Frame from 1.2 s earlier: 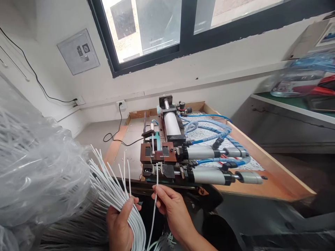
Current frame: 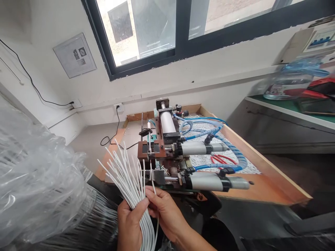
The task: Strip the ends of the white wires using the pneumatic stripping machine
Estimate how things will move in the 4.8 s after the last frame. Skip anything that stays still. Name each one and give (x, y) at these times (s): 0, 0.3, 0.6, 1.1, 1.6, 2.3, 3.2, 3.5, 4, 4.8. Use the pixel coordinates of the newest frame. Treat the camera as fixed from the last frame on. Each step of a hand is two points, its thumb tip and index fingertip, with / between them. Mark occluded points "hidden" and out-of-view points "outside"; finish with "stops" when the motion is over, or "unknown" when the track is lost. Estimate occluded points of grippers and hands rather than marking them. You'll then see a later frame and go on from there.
bundle of white wires: (133, 195) (133, 197) (128, 196) (129, 198) (131, 213) (126, 220) (124, 216) (131, 205) (132, 198) (132, 196)
single white wire: (154, 190) (163, 195) (171, 194) (165, 192) (166, 210) (174, 222) hidden hidden hidden hidden
single white wire: (144, 183) (146, 190) (155, 189) (153, 190) (168, 207) (176, 219) hidden hidden hidden hidden
single white wire: hidden hidden hidden (139, 187) (154, 193) (157, 207) hidden hidden hidden hidden
single white wire: hidden hidden hidden hidden hidden (138, 218) (131, 202) (142, 200) (155, 191) (172, 194)
single white wire: hidden hidden hidden hidden hidden hidden hidden hidden (135, 179) (156, 192)
left hand: (148, 200)/(147, 196) (149, 203)/(148, 197) (142, 200)/(140, 200) (144, 204)/(143, 206) (145, 221)/(141, 219) (140, 235)/(139, 232) (135, 213)/(131, 210) (144, 206)/(141, 204) (141, 194)/(139, 194) (142, 194)/(141, 193)
right hand: (146, 190)/(144, 194) (147, 196)/(146, 200) (154, 189)/(155, 199) (152, 185)/(149, 190) (153, 189)/(149, 194) (156, 214)/(152, 223) (167, 238)/(166, 230) (144, 217)/(141, 218) (153, 190)/(149, 199) (155, 191)/(154, 197)

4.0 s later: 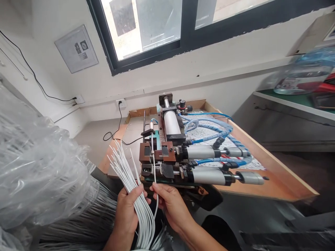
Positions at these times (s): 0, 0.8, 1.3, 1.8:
single white wire: (155, 183) (173, 186) (166, 184) (171, 191)
single white wire: (137, 172) (157, 184) (153, 184) (172, 189)
single white wire: hidden (142, 177) (148, 178) (155, 182)
right hand: (154, 182)/(150, 190) (156, 183)/(154, 189) (151, 177)/(148, 181) (154, 186)/(153, 194)

